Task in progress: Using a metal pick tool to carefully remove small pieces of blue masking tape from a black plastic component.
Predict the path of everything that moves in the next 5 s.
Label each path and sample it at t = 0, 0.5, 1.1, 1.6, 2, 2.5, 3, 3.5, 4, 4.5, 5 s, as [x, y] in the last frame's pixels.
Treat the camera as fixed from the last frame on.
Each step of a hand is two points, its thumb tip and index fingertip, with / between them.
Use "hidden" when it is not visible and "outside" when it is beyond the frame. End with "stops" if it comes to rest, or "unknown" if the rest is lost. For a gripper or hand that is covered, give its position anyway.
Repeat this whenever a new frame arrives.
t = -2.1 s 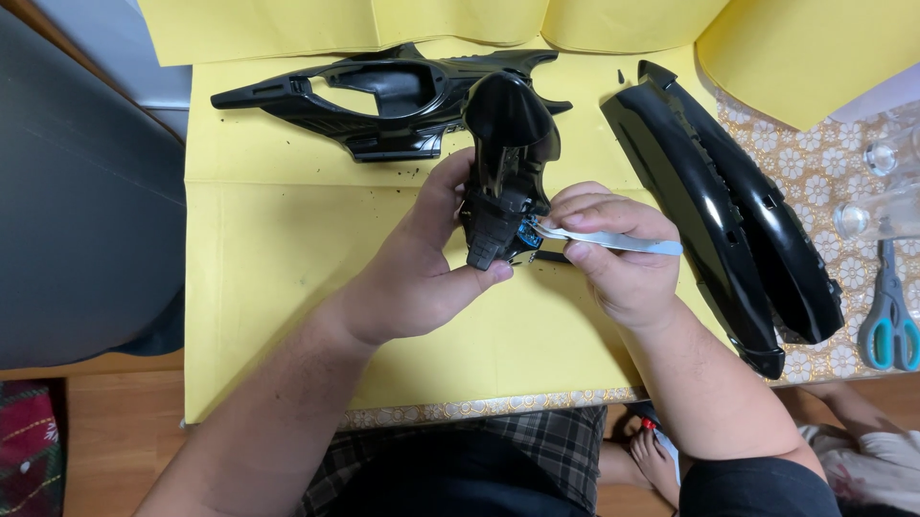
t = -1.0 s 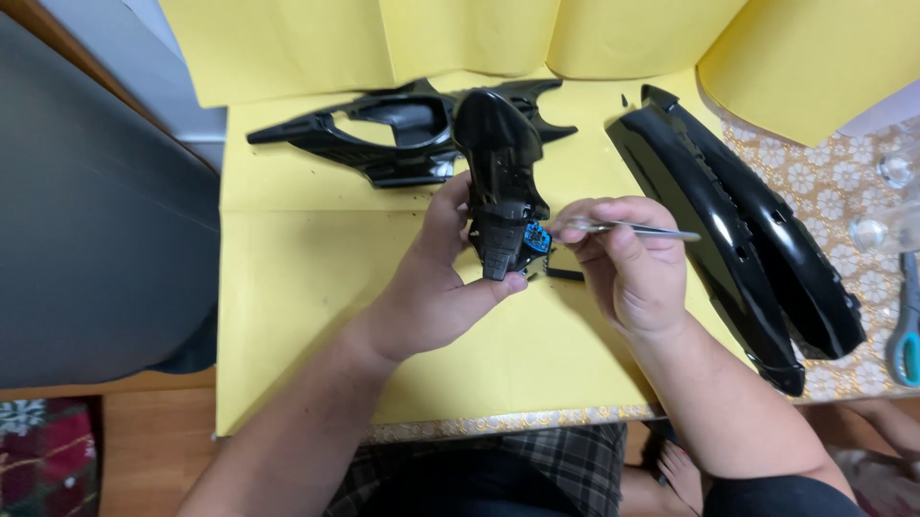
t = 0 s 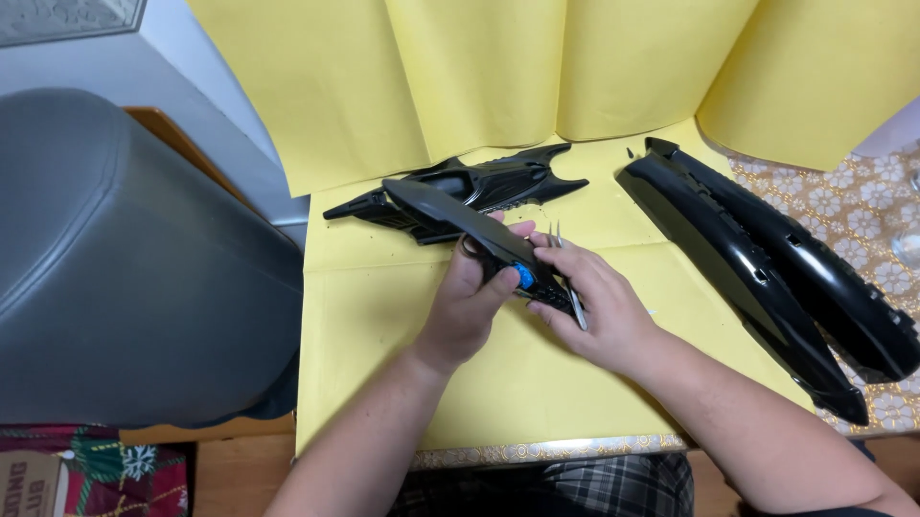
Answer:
black plastic component with blue tape: [492, 241] [493, 240] [487, 246] [491, 243] [499, 241] [498, 227] [544, 235] [541, 239] [544, 237] [536, 235] [534, 234]
metal tweezers: [569, 281] [573, 276] [563, 280] [575, 279] [575, 275] [584, 272] [618, 273] [622, 268] [617, 287] [647, 278] [638, 287]
left hand: [511, 273]/[498, 217] [517, 279]/[517, 231] [527, 279]/[514, 226] [521, 278]/[522, 230] [552, 304]/[530, 233] [547, 294]/[507, 255] [567, 320]/[526, 281] [568, 316]/[526, 281] [565, 324]/[524, 284] [566, 322]/[525, 282] [552, 322]/[526, 277]
right hand: [533, 304]/[536, 252] [536, 296]/[544, 247] [527, 300]/[534, 254] [534, 301]/[541, 252] [525, 304]/[535, 248] [556, 308]/[559, 242] [567, 282]/[588, 247] [579, 255]/[588, 241] [566, 278]/[589, 270] [610, 260]/[616, 256] [620, 296]/[607, 263]

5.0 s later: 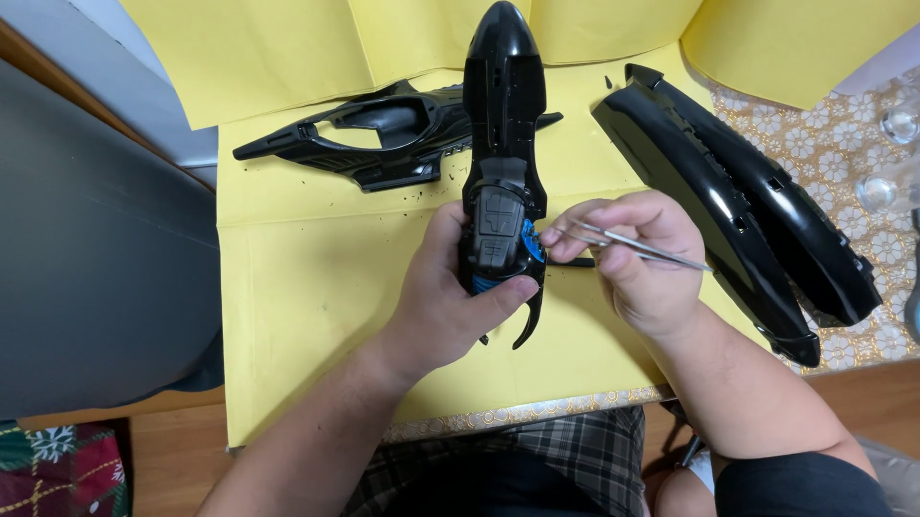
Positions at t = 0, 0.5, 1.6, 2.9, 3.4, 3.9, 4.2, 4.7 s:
black plastic component with blue tape: [505, 180] [502, 176] [506, 180] [522, 185] [523, 187] [511, 183] [518, 179] [459, 158]
metal tweezers: [632, 244] [618, 266] [612, 252] [606, 285] [639, 282] [639, 272] [668, 258] [634, 189]
left hand: [526, 286]/[495, 232] [523, 287]/[499, 233] [527, 282]/[498, 224] [550, 303]/[503, 230] [550, 300]/[499, 233] [532, 290]/[496, 227] [517, 285]/[510, 213] [426, 234]/[436, 154]
right hand: [611, 256]/[596, 216] [569, 274]/[578, 250] [574, 260]/[579, 240] [556, 248]/[566, 257] [618, 226]/[611, 248] [590, 248]/[602, 233] [624, 251]/[605, 240] [586, 175]/[584, 159]

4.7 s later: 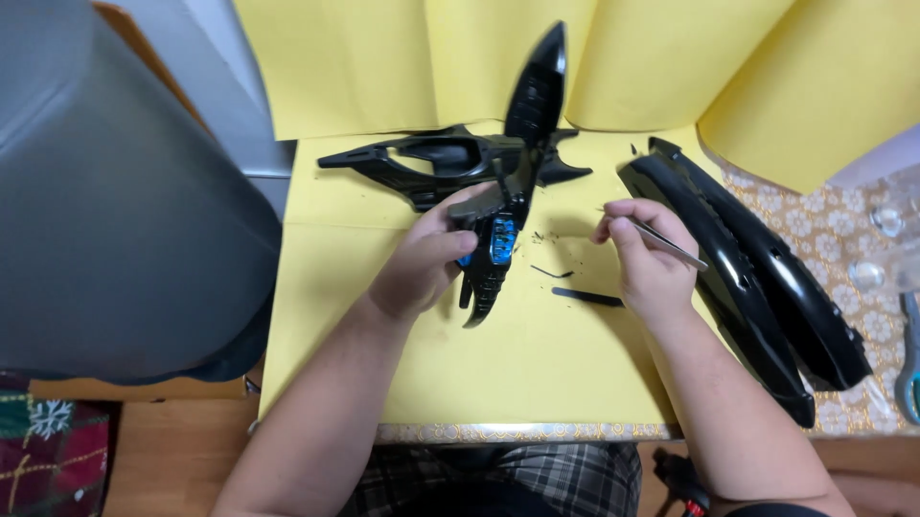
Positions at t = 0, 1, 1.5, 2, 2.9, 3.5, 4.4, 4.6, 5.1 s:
black plastic component with blue tape: [515, 187] [522, 234] [519, 259] [522, 262] [514, 274] stops
metal tweezers: [654, 238] [656, 214] [676, 208] [671, 215] [569, 290] [559, 289] stops
left hand: [479, 243]/[494, 183] [477, 235]/[511, 223] [485, 254]/[504, 257] [495, 250]/[511, 250] [497, 255]/[503, 270] [495, 253]/[493, 276] stops
right hand: [614, 222]/[614, 208] [634, 203]/[624, 217] [663, 198]/[636, 196] [654, 210]/[629, 215] [550, 295]/[554, 283] [547, 295]/[553, 288] [554, 290]/[561, 287] stops

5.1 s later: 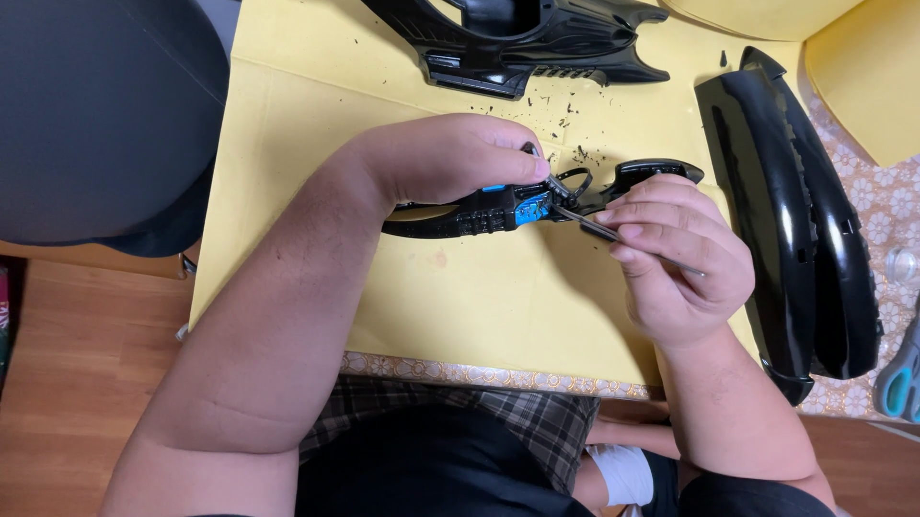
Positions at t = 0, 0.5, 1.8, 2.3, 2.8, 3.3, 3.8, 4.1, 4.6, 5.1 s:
metal tweezers: [627, 241] [622, 239] [624, 244] [620, 247] [603, 267] [603, 268] [605, 270] [605, 269] [610, 266] [614, 262]
right hand: [618, 244]/[625, 237] [612, 241]/[615, 237] [609, 252]/[617, 244] [606, 256]/[609, 245] [604, 274]/[591, 266] [602, 269]/[590, 266] [606, 271]/[592, 266] [607, 270]/[593, 265] [602, 263]/[599, 261] [603, 264]/[604, 258]

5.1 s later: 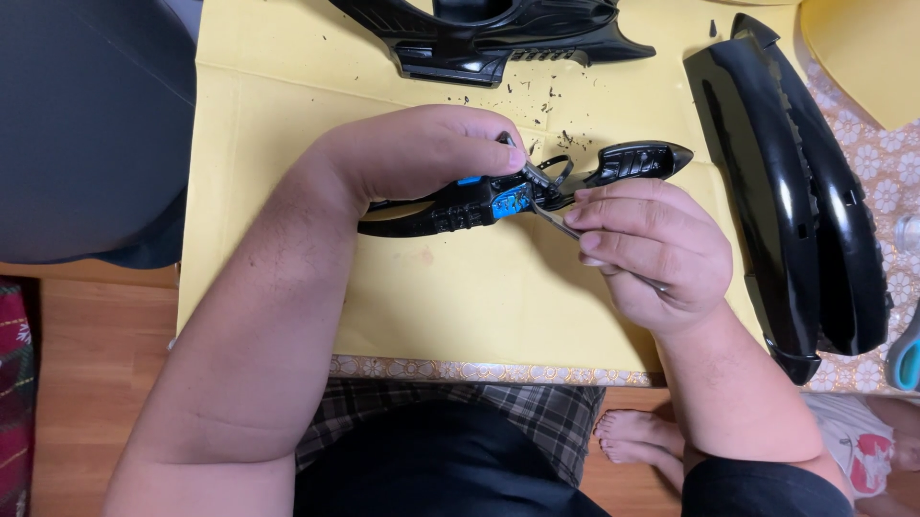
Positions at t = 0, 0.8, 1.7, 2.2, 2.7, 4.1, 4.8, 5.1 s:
black plastic component with blue tape: [536, 192] [536, 192] [537, 191] [628, 152] [543, 118] [542, 162] stops
metal tweezers: [597, 250] [594, 248] [608, 244] [719, 234] [734, 221] [693, 198] stops
left hand: [519, 162]/[507, 185] [520, 160]/[507, 185] [518, 158]/[513, 185] [564, 160]/[596, 126] [586, 188]/[575, 102] [598, 189]/[562, 121] stops
right hand: [585, 253]/[586, 247] [581, 249]/[584, 246] [593, 246]/[601, 239] [749, 243]/[721, 221] [744, 237]/[754, 212] [701, 206]/[697, 186] stops

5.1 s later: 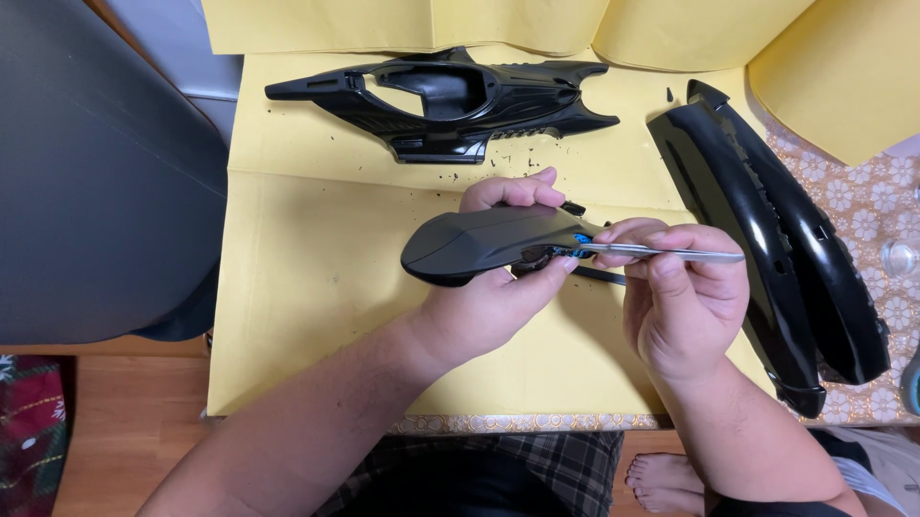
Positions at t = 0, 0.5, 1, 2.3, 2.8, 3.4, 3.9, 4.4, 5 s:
black plastic component with blue tape: [517, 237] [521, 239] [520, 237] [518, 228] [517, 226] [516, 224] [515, 223] [521, 207] [525, 214]
left hand: [566, 254]/[528, 204] [566, 257]/[531, 205] [567, 257]/[534, 202] [568, 253]/[543, 205] [567, 252]/[542, 205] [566, 251]/[540, 204] [565, 251]/[542, 203] [559, 255]/[556, 210] [560, 260]/[553, 207]
right hand: [665, 259]/[659, 244] [656, 262]/[648, 249] [660, 262]/[653, 244] [653, 266]/[647, 248] [653, 261]/[644, 246] [653, 259]/[647, 242] [649, 258]/[641, 241] [656, 258]/[659, 238] [646, 255]/[648, 242]

